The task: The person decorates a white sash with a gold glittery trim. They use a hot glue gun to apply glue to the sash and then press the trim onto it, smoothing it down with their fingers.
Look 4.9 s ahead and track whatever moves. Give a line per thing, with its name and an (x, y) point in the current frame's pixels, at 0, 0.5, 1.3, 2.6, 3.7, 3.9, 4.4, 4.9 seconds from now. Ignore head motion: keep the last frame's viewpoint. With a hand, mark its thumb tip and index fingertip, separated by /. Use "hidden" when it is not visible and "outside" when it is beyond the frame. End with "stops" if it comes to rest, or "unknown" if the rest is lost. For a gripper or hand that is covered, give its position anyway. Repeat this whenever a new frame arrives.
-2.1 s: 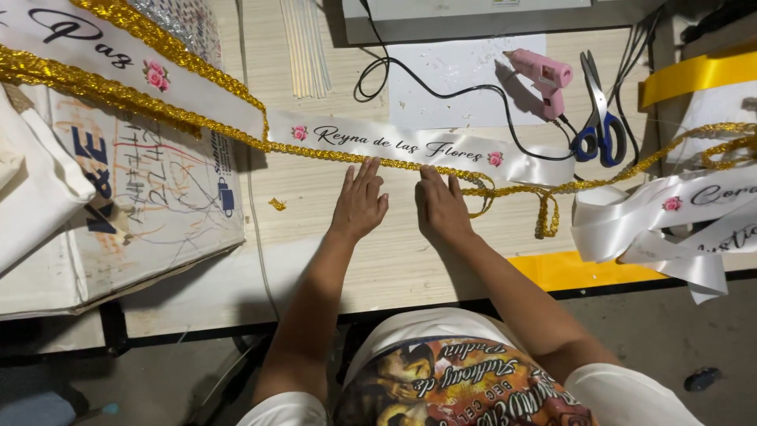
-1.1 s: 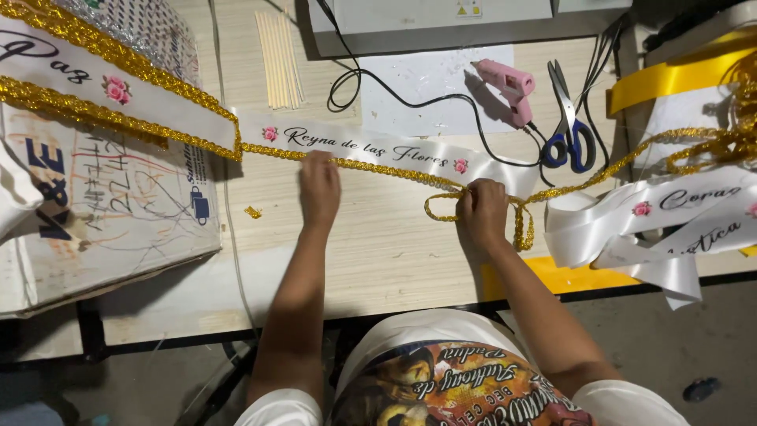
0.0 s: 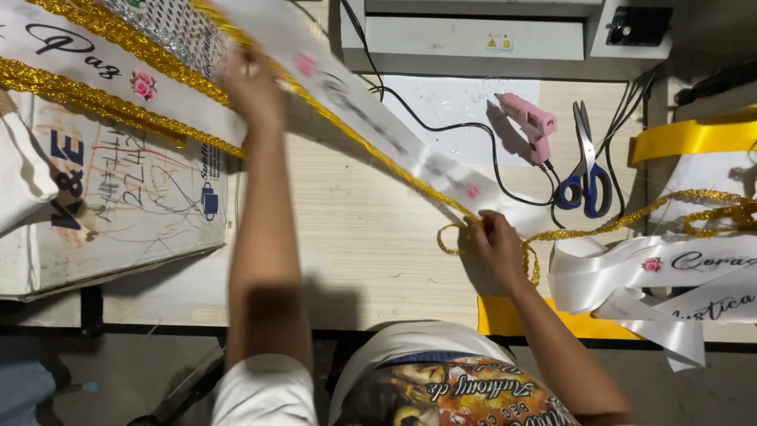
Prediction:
white Reyna de las Flores sash: (381, 124) (335, 124) (340, 127) (341, 196) (185, 234) (193, 229) (225, 218) (295, 198)
gold glittery trim: (408, 178) (379, 160) (381, 160) (384, 215) (236, 249) (251, 240) (280, 238) (358, 214)
gold-edged De La Paz sash: (89, 57) (89, 57) (89, 57) (89, 57) outside outside (73, 56) (73, 56)
left hand: (261, 50)/(261, 52) (230, 105)/(202, 83) (257, 96)/(213, 74) (209, 174)/(196, 172) (130, 184)/(126, 182) (150, 153)/(136, 160) (178, 139)/(173, 140) (268, 174)/(253, 163)
right hand: (475, 226)/(483, 212) (447, 207)/(450, 193) (445, 213)/(451, 199) (466, 221)/(475, 196) outside outside (255, 64)/(258, 50) (502, 202)/(499, 190)

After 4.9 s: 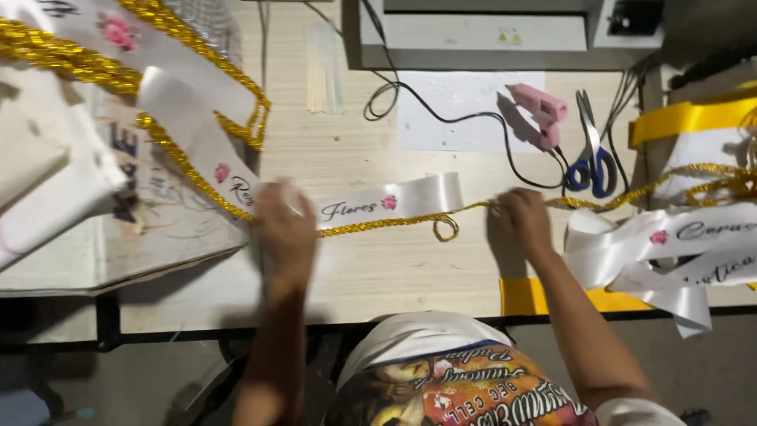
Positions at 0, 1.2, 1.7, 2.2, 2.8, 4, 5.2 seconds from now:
white Reyna de las Flores sash: (315, 211) (301, 192) (304, 187) (305, 191) (308, 186) (311, 190) (305, 184)
gold glittery trim: (373, 225) (393, 208) (396, 209) (397, 204) (367, 228) (375, 246) (360, 247)
pink hot glue gun: (542, 109) (542, 109) (542, 109) (542, 109) (542, 109) (525, 123) (397, 180)
left hand: (288, 188)/(274, 178) (387, 214)/(390, 206) (375, 211)/(374, 205) (370, 211)/(368, 203) (338, 208)/(338, 202) (361, 215)/(358, 209) (360, 205)/(351, 202)
right hand: (505, 210)/(503, 198) (533, 216)/(530, 210) (467, 218)/(459, 209) (444, 226)/(443, 222) (450, 236)/(447, 221) (519, 141)/(530, 124) (419, 188)/(421, 181)

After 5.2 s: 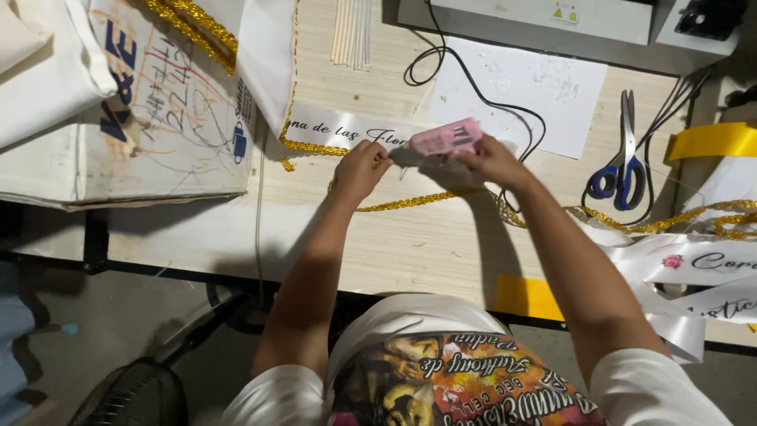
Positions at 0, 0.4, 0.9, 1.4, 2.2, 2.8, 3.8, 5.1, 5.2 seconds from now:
pink hot glue gun: (447, 138) (438, 144) (425, 142) (422, 141) (446, 142) (469, 146) (501, 154) (464, 154) (465, 154)
left hand: (392, 162)/(383, 157) (384, 158)/(379, 153) (383, 157)/(378, 151) stops
right hand: (459, 154)/(460, 147) (444, 158)/(444, 153) (432, 155)/(438, 150) (427, 155)/(437, 149) (451, 155)/(459, 155) (472, 157)/(479, 154) (502, 167)/(508, 168) (471, 168)/(474, 159) (470, 167)/(473, 159)

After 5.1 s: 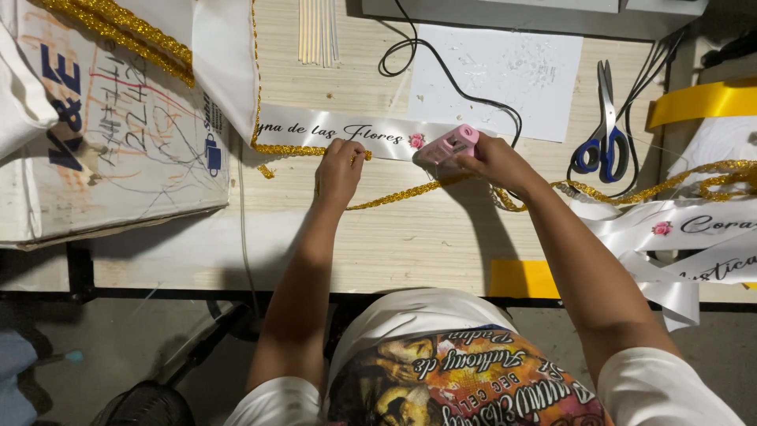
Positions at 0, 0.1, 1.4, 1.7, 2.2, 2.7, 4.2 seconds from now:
pink hot glue gun: (450, 146) (450, 146) (494, 145) (494, 151) (481, 158) (514, 160) (589, 97)
right hand: (457, 159)/(460, 149) (457, 158)/(459, 149) (497, 162)/(502, 155) (498, 168)/(499, 158) (489, 171)/(493, 159) (522, 177)/(516, 169) (440, 192)/(433, 169)

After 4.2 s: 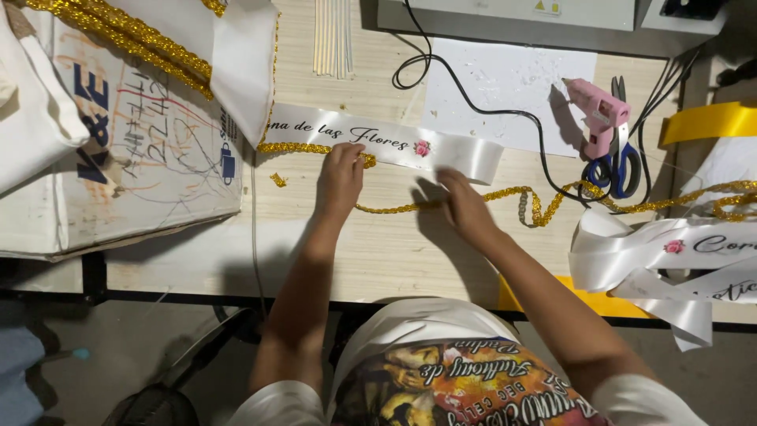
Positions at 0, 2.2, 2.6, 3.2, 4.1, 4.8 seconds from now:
left hand: (363, 159)/(362, 147) (350, 150)/(348, 142) (350, 154)/(352, 145) (349, 157)/(348, 152) (341, 149)/(344, 141) (281, 126)/(285, 120)
right hand: (446, 199)/(439, 176) (725, 106)/(720, 104) outside (593, 189)/(596, 180) (589, 117)/(587, 108) (474, 152)/(493, 122)

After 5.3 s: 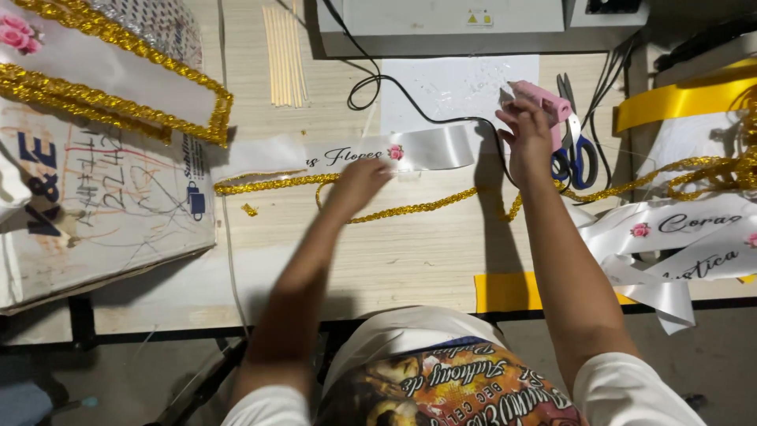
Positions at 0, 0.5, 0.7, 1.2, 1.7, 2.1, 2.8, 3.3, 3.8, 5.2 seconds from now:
white Reyna de las Flores sash: (310, 160) (310, 160) (310, 160) (310, 160) (310, 160) (294, 161) stops
gold glittery trim: (373, 215) (373, 215) (373, 215) (373, 215) (373, 215) (373, 215) (373, 215) (373, 215) (336, 226) (376, 197)
left hand: (392, 174)/(390, 168) (505, 122)/(505, 124) (519, 123)/(521, 116) (493, 136)/(489, 143) (311, 238)/(308, 237) (295, 214)/(280, 222) (428, 254)/(428, 248) (336, 239)/(337, 234) (315, 203)/(309, 209) (343, 193)/(337, 178)
right hand: (523, 111)/(515, 103) (561, 126)/(553, 116) (562, 137)/(553, 128) (580, 151)/(581, 151) (546, 163)/(547, 166) (428, 170)/(434, 123) (522, 191)/(513, 189) (561, 199)/(574, 188) (359, 200)/(363, 206) (398, 177)/(406, 169)

